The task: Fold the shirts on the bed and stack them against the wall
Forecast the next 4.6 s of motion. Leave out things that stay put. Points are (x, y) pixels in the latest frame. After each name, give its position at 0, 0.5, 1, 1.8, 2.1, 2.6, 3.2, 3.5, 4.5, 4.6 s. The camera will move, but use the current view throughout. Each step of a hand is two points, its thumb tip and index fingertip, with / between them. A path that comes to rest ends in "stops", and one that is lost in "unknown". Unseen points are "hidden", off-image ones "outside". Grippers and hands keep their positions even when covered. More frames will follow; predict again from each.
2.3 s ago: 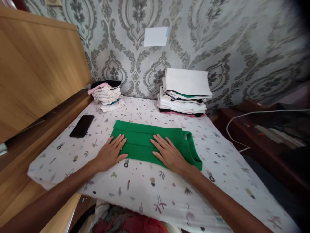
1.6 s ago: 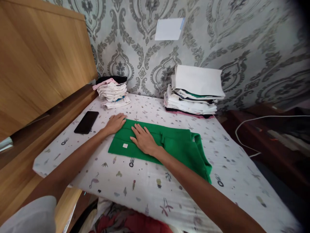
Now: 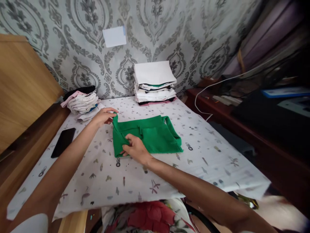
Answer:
green shirt: (145, 136) (150, 136) (149, 133) (148, 137) (150, 135) (147, 136) (158, 134) (163, 135) (165, 139) (165, 140)
left hand: (119, 116)/(118, 113) (137, 120)/(138, 119) (139, 132)/(139, 123) (134, 120)/(135, 121) (130, 119)/(132, 116) (121, 124)/(118, 121) (147, 122)/(143, 117) (166, 119)/(159, 114) (165, 132)/(166, 121) (167, 131)/(167, 120)
right hand: (123, 146)/(122, 142) (138, 147)/(139, 142) (143, 140)/(141, 135) (139, 125)/(138, 127) (130, 131)/(130, 122) (142, 120)/(141, 116) (155, 116)/(147, 113) (171, 116)/(158, 117) (156, 124)/(154, 117) (154, 122)/(153, 118)

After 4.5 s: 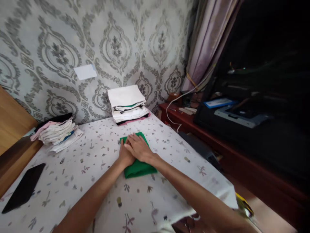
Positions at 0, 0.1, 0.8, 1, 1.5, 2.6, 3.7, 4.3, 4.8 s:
green shirt: (138, 159) (139, 159) (138, 156) (137, 155) (139, 127) (140, 125) (132, 129) stops
black shirt: (56, 118) (56, 118) (56, 118) (56, 118) (56, 118) (57, 119) (98, 150) (109, 170) (113, 164)
left hand: (139, 150)/(139, 139) (140, 149)/(140, 138) (125, 163)/(122, 156) (133, 163)/(129, 161) (127, 124)/(126, 123) (44, 117)/(47, 117) (67, 131)/(66, 132) (92, 170)/(87, 161) unknown
right hand: (126, 145)/(127, 138) (126, 142)/(127, 138) (134, 142)/(132, 136) (135, 142)/(136, 137) (151, 121)/(153, 121) (135, 130)/(133, 126) (109, 143)/(113, 140) (116, 159)/(122, 160) (134, 143)/(138, 145)

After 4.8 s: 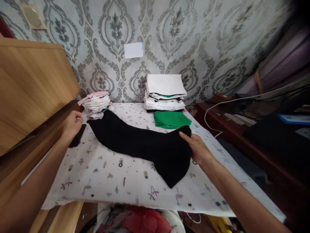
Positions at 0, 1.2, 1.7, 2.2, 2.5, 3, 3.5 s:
black shirt: (143, 144) (122, 162) (132, 84) (133, 136) (128, 150) (127, 153) (128, 147)
right hand: (175, 132)/(177, 135) (115, 125)/(114, 121) (175, 60)/(180, 55) (183, 150)/(185, 147) (183, 165)/(181, 167) (153, 118)/(155, 118) (166, 103)/(165, 102)

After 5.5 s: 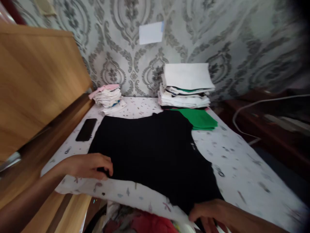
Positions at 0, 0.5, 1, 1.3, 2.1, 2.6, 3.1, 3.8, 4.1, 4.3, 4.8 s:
black shirt: (148, 152) (146, 151) (146, 151) (146, 151) (144, 153) (143, 158) (147, 156) (139, 152) (139, 153) (140, 155) (146, 156)
black smartphone: (87, 129) (87, 128) (80, 123) (82, 126) stops
left hand: (106, 176)/(108, 177) (90, 134)/(81, 127) (86, 126)/(74, 122) (110, 143)/(113, 134) (94, 173)/(90, 174) (138, 130)/(140, 128) (148, 125)/(149, 120) (121, 119)/(121, 118) (112, 124)/(113, 124) (106, 127)/(110, 127) (95, 126)/(99, 125)

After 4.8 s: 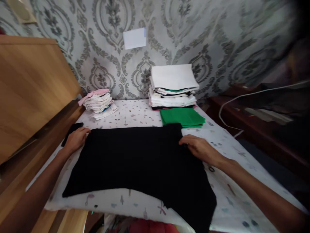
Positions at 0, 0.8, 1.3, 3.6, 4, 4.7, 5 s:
black shirt: (138, 161) (142, 158) (143, 158) (131, 146) (133, 146) (136, 146) (130, 146)
left hand: (85, 133)/(90, 132) (94, 128)/(94, 126) (109, 135)/(108, 128) (88, 149)/(85, 150) (89, 149)/(87, 150) (100, 145)/(99, 142) (154, 146)/(152, 142)
right hand: (189, 144)/(178, 145) (163, 137)/(163, 128) (160, 138)/(158, 130) (184, 151)/(187, 151) (166, 141)/(160, 137) (172, 136)/(167, 131) (168, 138)/(170, 136)

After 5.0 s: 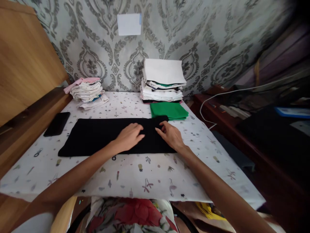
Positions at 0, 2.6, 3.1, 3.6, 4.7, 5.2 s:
black shirt: (121, 136) (127, 134) (139, 135) stops
left hand: (144, 134)/(142, 131) (85, 117)/(82, 117) (118, 116)/(117, 115) (130, 117)/(128, 116) (121, 117)/(122, 112) (111, 118)/(107, 119)
right hand: (157, 129)/(159, 127) (74, 148)/(72, 145) (113, 147)/(119, 144) (129, 146)/(131, 144) (117, 157)/(116, 153) (107, 152)/(105, 150)

